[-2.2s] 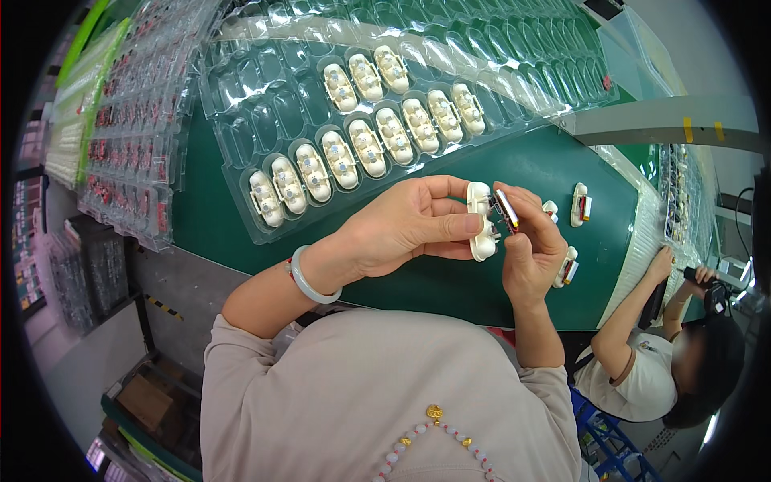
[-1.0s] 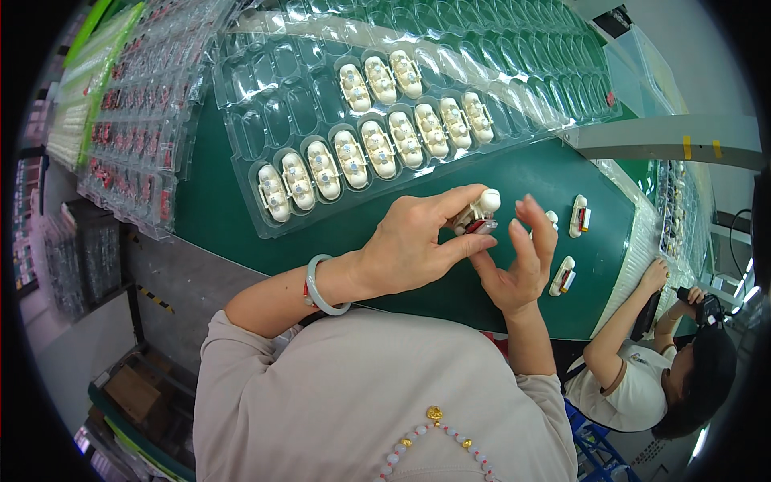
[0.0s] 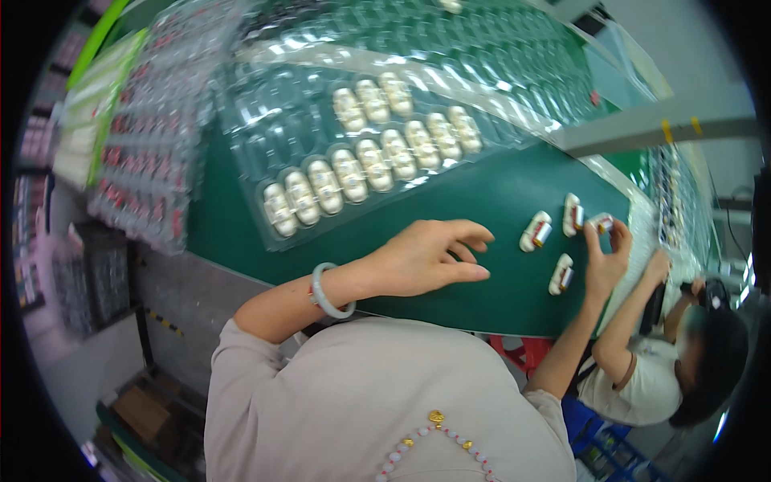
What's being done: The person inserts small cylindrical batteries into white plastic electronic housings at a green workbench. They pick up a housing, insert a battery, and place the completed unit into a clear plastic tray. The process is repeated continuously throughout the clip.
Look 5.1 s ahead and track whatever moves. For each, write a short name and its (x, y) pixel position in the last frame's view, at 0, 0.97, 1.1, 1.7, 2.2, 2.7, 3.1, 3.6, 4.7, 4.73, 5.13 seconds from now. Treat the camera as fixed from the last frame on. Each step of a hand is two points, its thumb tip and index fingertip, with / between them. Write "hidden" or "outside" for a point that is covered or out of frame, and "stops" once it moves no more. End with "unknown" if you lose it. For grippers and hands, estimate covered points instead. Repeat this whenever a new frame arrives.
white plastic housing: (279, 210) (287, 213) (299, 209) (328, 200) (277, 214) (383, 229) (407, 224) (440, 243) (452, 243) (452, 243) (445, 236)
battery with red circuit board: hidden hidden hidden hidden (338, 140) (441, 260) (451, 260) (472, 245) (471, 241) (470, 242) (447, 244)
left hand: (478, 277)/(486, 238) (272, 213)/(264, 208) (283, 211)/(280, 206) (306, 211)/(307, 207) (266, 208)/(262, 197) (376, 195)/(382, 203) (394, 212)/(403, 192) (431, 234)/(448, 214) (446, 239)/(454, 215) (447, 239)/(454, 214) (454, 263)/(460, 214)
right hand: (591, 227)/(612, 221) (243, 81)/(232, 63) (171, 69)/(166, 58) (152, 51)/(159, 44) (348, 147)/(338, 132) (444, 281)/(459, 236) (447, 279)/(459, 247) (460, 277)/(479, 231) (459, 273)/(476, 231) (459, 274)/(475, 232) (444, 270)/(456, 249)

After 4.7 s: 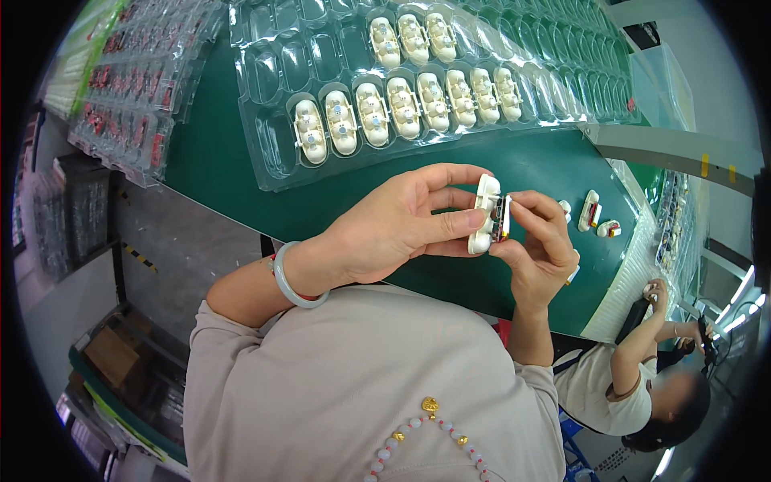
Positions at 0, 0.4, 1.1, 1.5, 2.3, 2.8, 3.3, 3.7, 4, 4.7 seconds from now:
white plastic housing: (483, 214) (475, 204) (489, 244) (525, 243) (536, 238) stops
white plastic housing: (384, 42) (384, 42) (384, 42) (384, 41) (305, 65) (255, 137) (241, 129) (269, 171) (396, 210) (455, 220)
battery with red circuit board: (502, 218) (477, 214) (494, 250) (530, 248) (539, 244) stops
battery with red circuit board: hidden hidden hidden hidden hidden outside outside (420, 254) (447, 242) (504, 255)
left hand: (485, 210)/(487, 182) (485, 239)/(495, 184) (493, 272)/(492, 199) (381, 37)/(378, 20) (262, 71)/(262, 64) (227, 127)/(235, 119) (208, 118)/(236, 93) (248, 169)/(279, 127) (389, 204)/(411, 183) (454, 215)/(463, 204)
right hand: (481, 250)/(510, 208) (462, 242)/(487, 222) (470, 265)/(505, 241) (505, 259)/(541, 241) outside outside outside (423, 269)/(421, 252) (440, 255)/(459, 223) (485, 277)/(516, 239)

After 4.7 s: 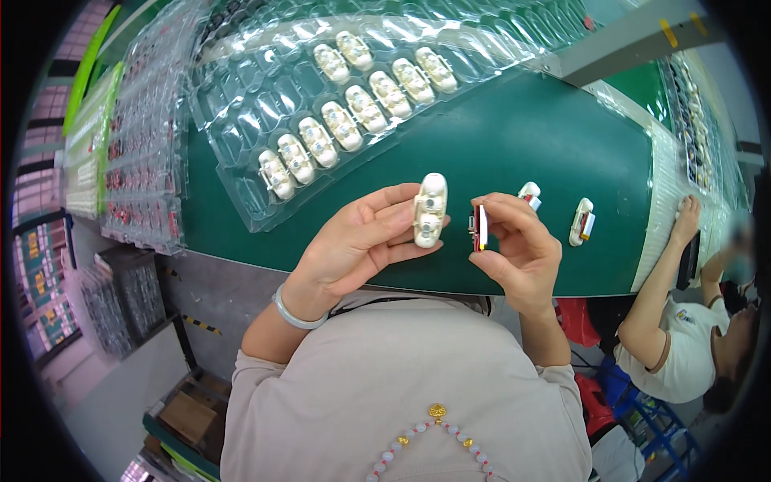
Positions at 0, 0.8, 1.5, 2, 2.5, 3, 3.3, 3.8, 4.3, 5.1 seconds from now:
white plastic housing: (529, 195) (529, 195) (529, 195) (529, 195) (584, 202) hidden hidden hidden hidden hidden
white plastic housing: (430, 210) (440, 212) (434, 223) (435, 209) (533, 161) hidden hidden hidden hidden hidden
white plastic housing: (331, 63) (331, 63) (331, 63) (331, 63) (331, 63) (331, 63) (331, 63) (331, 63) (358, 65) hidden
battery with red circuit board: (479, 228) (437, 208) (422, 225) (407, 228) (554, 172) hidden hidden hidden hidden hidden
left hand: (411, 205)/(429, 191) (432, 202)/(457, 185) (433, 215)/(453, 193) (452, 239)/(446, 179) (535, 178)/(532, 158) (645, 167)/(638, 149) (660, 168)/(648, 149) (337, 9)/(327, 3) (348, 55)/(345, 51) (327, 28)/(331, 22)
right hand: (468, 257)/(484, 207) (473, 238)/(480, 186) (462, 249)/(469, 201) (445, 250)/(465, 220) (550, 212)/(573, 188) (651, 173)/(660, 170) (676, 185)/(685, 178) outside (160, 15)/(164, 10) (173, 41)/(167, 44)

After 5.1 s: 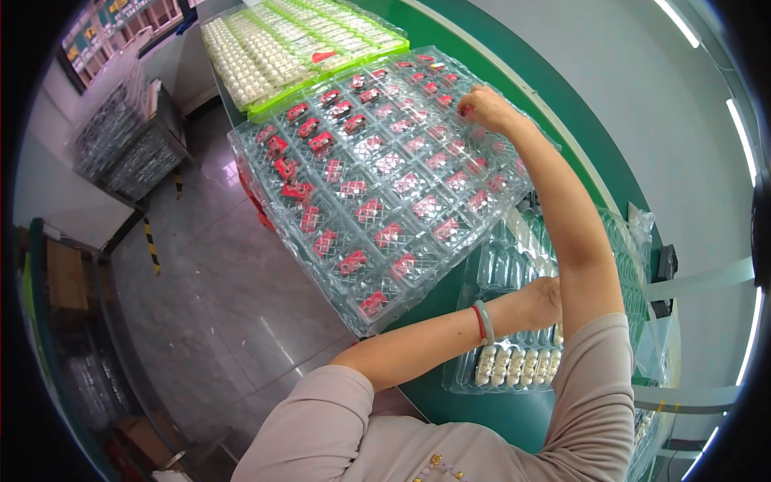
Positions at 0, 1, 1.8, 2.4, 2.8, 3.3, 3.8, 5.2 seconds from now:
white plastic housing: hidden (532, 415) (543, 438) (547, 432) (550, 429) (553, 429) (554, 428) (565, 441)
battery with red circuit board: (465, 110) (550, 422) (568, 430) (564, 429) (560, 428) (560, 433) (557, 431) (568, 443)
left hand: (569, 307)/(570, 299) (529, 398)/(536, 394) (537, 440)/(541, 432) (543, 442)/(547, 417) (548, 439)/(549, 413) (553, 436)/(553, 414) (557, 435)/(554, 413) (553, 434)/(565, 406)
right hand: (468, 118)/(461, 110) (555, 422)/(557, 417) (542, 446)/(550, 439) (552, 443)/(560, 425) (547, 438)/(564, 422) (540, 445)/(562, 425) (537, 444)/(560, 424) (552, 445)/(574, 439)

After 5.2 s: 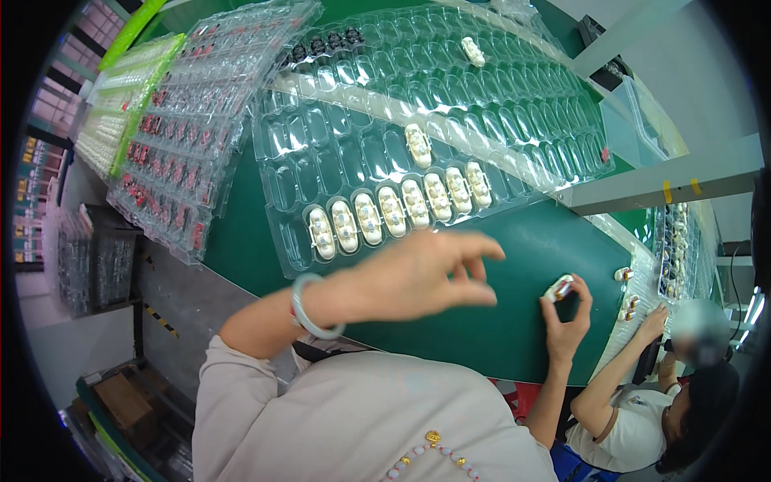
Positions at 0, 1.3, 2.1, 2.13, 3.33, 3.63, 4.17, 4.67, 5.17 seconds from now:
white plastic housing: (558, 289) hidden hidden hidden (579, 288) stops
white plastic housing: (418, 145) (296, 215) (268, 223) (267, 224) (468, 297) (476, 311) (470, 304) (466, 302) (487, 325)
battery with red circuit board: (564, 290) hidden hidden hidden (584, 289) stops
battery with red circuit board: hidden (223, 48) (225, 68) (236, 80) (509, 302) (506, 320) (508, 311) (507, 325) (510, 328)
left hand: (480, 294)/(489, 245) (266, 226)/(275, 199) (247, 214)/(265, 195) (246, 215)/(264, 197) (475, 284)/(480, 277) (476, 296)/(485, 291) (475, 328)/(487, 292) (474, 299)/(482, 278) (495, 315)/(503, 306)
right hand: (547, 300)/(571, 283) (227, 46)/(222, 46) (212, 34)/(215, 51) (229, 54)/(231, 68) (505, 314)/(523, 296) (493, 337)/(518, 307) (499, 332)/(517, 297) (489, 347)/(519, 317) (499, 351)/(518, 319)

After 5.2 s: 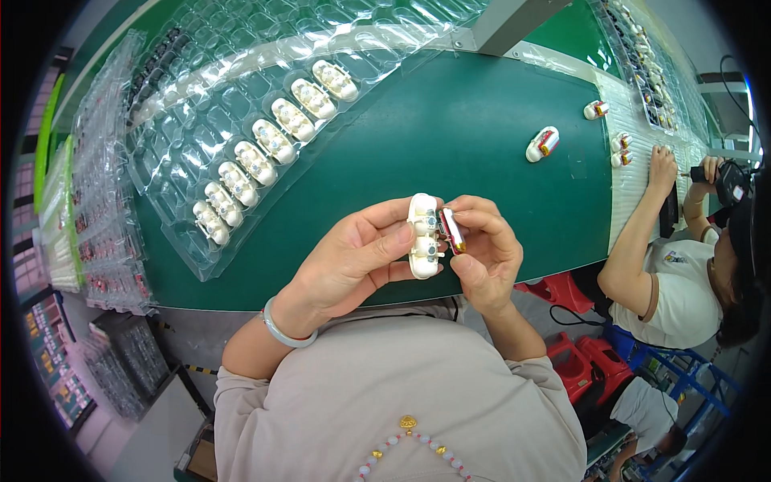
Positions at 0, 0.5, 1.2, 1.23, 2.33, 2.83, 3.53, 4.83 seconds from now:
white plastic housing: (424, 236) (429, 238) (434, 233) (434, 234) (440, 229) (438, 227) (431, 224) (574, 175)
battery with red circuit board: (451, 230) (455, 236) (462, 222) (463, 222) (468, 214) (458, 223) (432, 238) (581, 174)
left hand: (410, 222)/(435, 204) (412, 229)/(435, 210) (402, 225)/(429, 211) (402, 225)/(429, 211) (405, 222)/(430, 211) (405, 223)/(428, 210) (423, 261)/(422, 195) (208, 222)/(202, 218)
right hand: (450, 265)/(455, 215) (443, 271)/(452, 222) (447, 262)/(449, 209) (447, 261)/(449, 209) (451, 256)/(451, 207) (434, 259)/(438, 221) (409, 263)/(422, 235) (592, 162)/(615, 144)

